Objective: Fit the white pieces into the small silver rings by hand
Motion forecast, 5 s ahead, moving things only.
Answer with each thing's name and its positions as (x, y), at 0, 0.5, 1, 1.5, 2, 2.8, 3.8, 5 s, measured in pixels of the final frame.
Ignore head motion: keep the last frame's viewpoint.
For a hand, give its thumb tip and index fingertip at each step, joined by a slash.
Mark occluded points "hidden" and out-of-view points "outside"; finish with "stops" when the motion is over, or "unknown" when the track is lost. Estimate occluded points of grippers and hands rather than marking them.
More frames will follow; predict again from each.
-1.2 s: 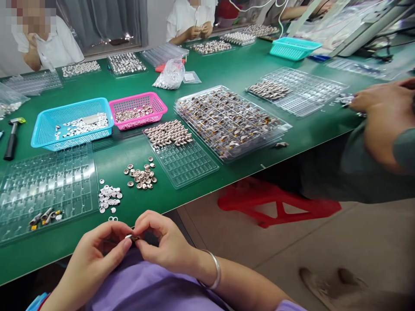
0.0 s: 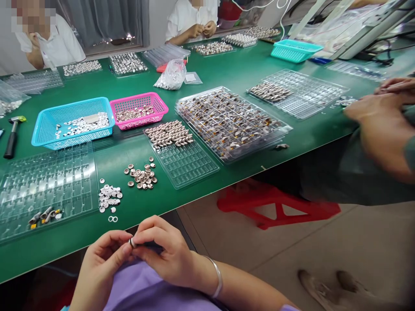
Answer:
rose-gold earbud assembly: (132, 243) (134, 249) (135, 251) (137, 256) (136, 259) (135, 253) (133, 257) (133, 257)
left hand: (132, 244)/(130, 239) (133, 256)/(127, 246) (134, 261)/(133, 252) (135, 266)/(135, 255) (135, 267)/(135, 261) (132, 267)/(135, 257) (133, 267)/(133, 258) (127, 268)/(135, 260)
right hand: (135, 250)/(133, 247) (139, 253)/(132, 251) (145, 255)/(135, 256) (149, 252)/(137, 259) (149, 259)/(136, 264) (148, 251)/(133, 256) (147, 257)/(132, 257) (140, 255)/(132, 262)

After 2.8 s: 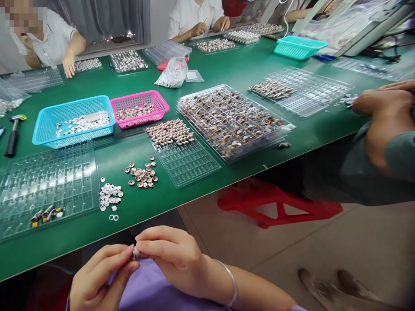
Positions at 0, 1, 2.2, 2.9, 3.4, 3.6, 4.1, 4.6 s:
rose-gold earbud assembly: (136, 251) (134, 255) (134, 256) (136, 261) (135, 260) (135, 261) (137, 267) (138, 267)
left hand: (133, 265)/(136, 255) (134, 265)/(134, 256) (127, 267)/(136, 258) (141, 263)/(137, 268) (130, 268)/(134, 257) (130, 268)/(135, 258) (129, 273)/(135, 264) (130, 274)/(137, 263)
right hand: (148, 249)/(134, 255) (147, 255)/(133, 255) (141, 254)/(133, 260) (141, 263)/(138, 266) (143, 261)/(134, 260) (144, 263)/(133, 261) (152, 266)/(135, 264) (153, 268)/(137, 264)

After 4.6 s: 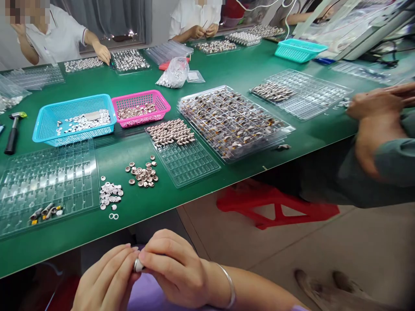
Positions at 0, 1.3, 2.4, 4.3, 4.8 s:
rose-gold earbud assembly: (138, 265) (138, 258) (139, 238) (179, 138) hidden
left hand: (130, 272)/(137, 261) (134, 267)/(138, 271) (136, 245)/(140, 236) unknown
right hand: (153, 266)/(137, 262) (150, 257)/(139, 262) (147, 234)/(141, 238) (182, 141)/(178, 139) (173, 152)/(168, 149)

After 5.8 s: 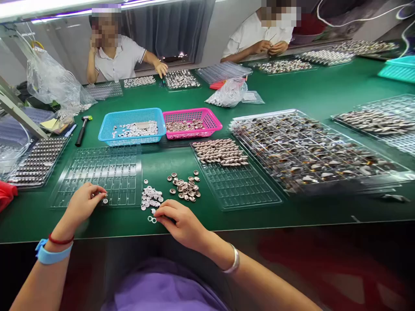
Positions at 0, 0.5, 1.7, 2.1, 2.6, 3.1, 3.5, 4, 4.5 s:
rose-gold earbud assembly with yellow battery: (102, 199) (155, 229) (169, 231) (170, 232) (172, 237) (173, 231) stops
left hand: (108, 195)/(107, 196) (156, 224)/(155, 222) (155, 239)/(159, 239) (157, 237)/(158, 241) (155, 238)/(159, 242) (156, 237)/(160, 240) (160, 241)/(167, 236) (159, 236)/(163, 234) (158, 235)/(163, 240)
right hand: (158, 216)/(154, 219) (158, 232)/(153, 224) (167, 235)/(170, 237) (164, 235)/(169, 236) (165, 237)/(169, 239) (164, 235)/(171, 237) (167, 233)/(172, 238) (169, 228)/(172, 235) (168, 231)/(169, 236)

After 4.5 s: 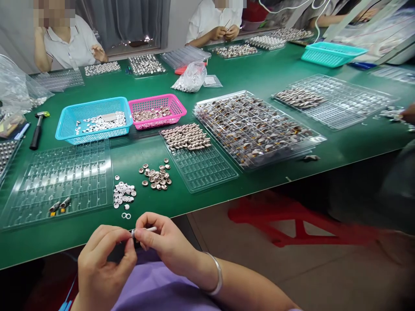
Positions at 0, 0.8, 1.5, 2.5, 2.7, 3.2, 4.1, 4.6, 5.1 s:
rose-gold earbud assembly with yellow battery: (137, 232) (147, 224) (141, 228) (138, 239) (137, 243) (146, 229) (168, 205) (178, 193) (168, 209)
small round metallic cap: hidden hidden hidden hidden hidden hidden hidden (146, 179) (158, 211)
left hand: (127, 238)/(132, 243) (108, 215)/(109, 214) (131, 229)/(131, 224) (132, 246)/(128, 238) (128, 251)/(123, 246) (139, 230)/(128, 222) (162, 204)/(157, 195) (146, 180)/(147, 180) (156, 219)/(160, 206)
right hand: (133, 235)/(139, 236) (146, 221)/(150, 225) (139, 230)/(142, 233) (136, 243)/(141, 245) (135, 246)/(137, 246) (147, 238)/(142, 233) (163, 206)/(165, 208) (176, 193)/(175, 198) (165, 210)/(166, 210)

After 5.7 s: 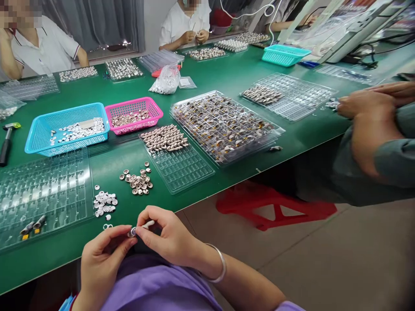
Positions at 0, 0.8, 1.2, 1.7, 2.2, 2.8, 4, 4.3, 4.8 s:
rose-gold earbud assembly with yellow battery: (137, 229) (136, 235) (136, 239) (135, 239) (135, 246) (133, 247) (134, 242) (134, 243) (138, 242)
small round metallic cap: (130, 233) (130, 237) (129, 245) (131, 244) (131, 251) (126, 241) (138, 232) (139, 238) (141, 241)
left hand: (135, 241)/(131, 231) (130, 242)/(129, 238) (127, 250)/(130, 247) (133, 250)/(129, 243) (135, 254)/(130, 250) (128, 245)/(128, 238) (126, 252)/(125, 246) (126, 252)/(126, 247) (130, 250)/(132, 248)
right hand: (137, 232)/(140, 233) (136, 236)/(139, 240) (128, 248)/(135, 239) (132, 241)/(135, 240) (132, 253)/(133, 250) (137, 241)/(130, 245) (137, 256)/(134, 238) (133, 256)/(134, 241) (130, 266)/(134, 243)

